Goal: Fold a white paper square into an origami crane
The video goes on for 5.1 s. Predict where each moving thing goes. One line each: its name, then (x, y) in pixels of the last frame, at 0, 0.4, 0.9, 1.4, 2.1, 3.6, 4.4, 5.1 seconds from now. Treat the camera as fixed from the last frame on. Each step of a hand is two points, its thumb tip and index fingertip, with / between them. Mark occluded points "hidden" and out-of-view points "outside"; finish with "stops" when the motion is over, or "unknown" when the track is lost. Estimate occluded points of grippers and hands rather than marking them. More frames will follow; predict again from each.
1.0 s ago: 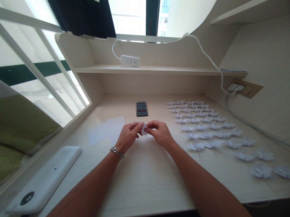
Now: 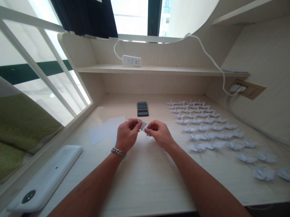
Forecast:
left hand: (142, 123)/(141, 122) (141, 121)/(139, 121) (146, 125)/(141, 124) (149, 128)/(144, 123) (147, 125)/(143, 130) (143, 123)/(143, 120) (143, 122)/(144, 121) (146, 125)/(145, 124)
right hand: (144, 130)/(148, 129) (145, 130)/(149, 126) (144, 130)/(146, 128) (147, 124)/(148, 128) (144, 126)/(146, 130) stops

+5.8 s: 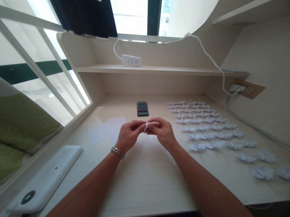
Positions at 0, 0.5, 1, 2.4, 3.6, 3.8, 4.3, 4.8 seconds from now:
right hand: (147, 124)/(148, 123) (148, 124)/(149, 124) (147, 124)/(148, 124) (147, 125)/(146, 122) (152, 120)/(150, 123) (151, 120)/(150, 123) (150, 121)/(152, 121) (143, 128)/(147, 116)

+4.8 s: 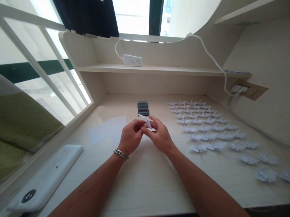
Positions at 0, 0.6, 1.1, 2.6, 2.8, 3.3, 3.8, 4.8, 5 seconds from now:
white folded origami paper: (147, 122) (147, 124) (150, 124) (153, 125) (152, 125) (152, 126) (152, 127) (148, 128) (147, 126)
left hand: (148, 126)/(146, 124) (148, 127)/(147, 129) (149, 129)/(148, 131) (150, 132)/(148, 136) (149, 134)/(147, 138) (145, 132)/(145, 132) (151, 134)/(148, 136) (148, 128)/(146, 133) (147, 126)/(145, 131)
right hand: (143, 128)/(148, 116) (149, 125)/(149, 121) (153, 120)/(153, 120) (150, 123)/(151, 124) (151, 123)/(152, 123) (150, 123)/(152, 124) (149, 127)/(150, 126) (150, 124)/(150, 122) (148, 124)/(149, 125)

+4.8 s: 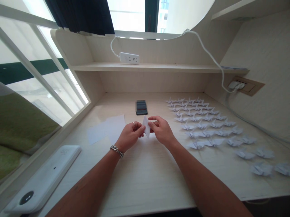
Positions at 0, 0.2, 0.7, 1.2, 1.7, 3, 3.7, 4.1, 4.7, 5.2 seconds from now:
left hand: (146, 127)/(144, 131) (145, 125)/(143, 130) (143, 122)/(141, 126) (146, 127)/(141, 124) (146, 126)/(143, 127) (145, 124)/(142, 127) (147, 125)/(145, 129) (147, 128)/(144, 132) (147, 127)/(142, 132) (144, 125)/(143, 125)
right hand: (148, 122)/(148, 120) (145, 123)/(147, 123) (142, 131)/(143, 127) (145, 128)/(144, 128) (145, 126)/(145, 126) (142, 127)/(146, 130) (144, 125)/(148, 131) (146, 122)/(148, 127) (147, 121)/(148, 127) (145, 124)/(145, 126)

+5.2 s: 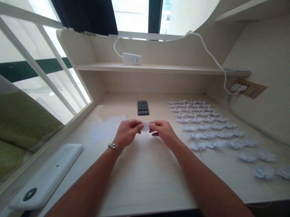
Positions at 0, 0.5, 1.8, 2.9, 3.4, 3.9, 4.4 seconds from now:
white folded origami paper: (145, 127) (146, 128) (151, 126) (151, 132) stops
left hand: (146, 126)/(145, 126) (145, 125)/(143, 121) (151, 127)/(149, 124) (153, 131)/(151, 130) stops
right hand: (148, 124)/(147, 126) (147, 126)/(148, 131) (153, 126)/(152, 124) (151, 129)/(151, 130) (151, 131)/(151, 129) stops

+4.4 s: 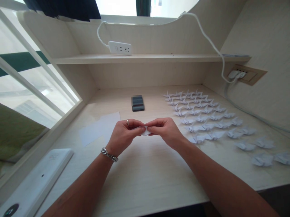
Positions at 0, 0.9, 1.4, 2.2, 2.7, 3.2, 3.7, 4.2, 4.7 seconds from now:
left hand: (146, 129)/(145, 128) (146, 131)/(146, 130) (145, 131)/(146, 131) (147, 129)/(143, 128) (146, 128)/(142, 127) (146, 127)/(143, 125) (148, 130)/(143, 128) (147, 129)/(147, 130) (146, 130)/(147, 134)

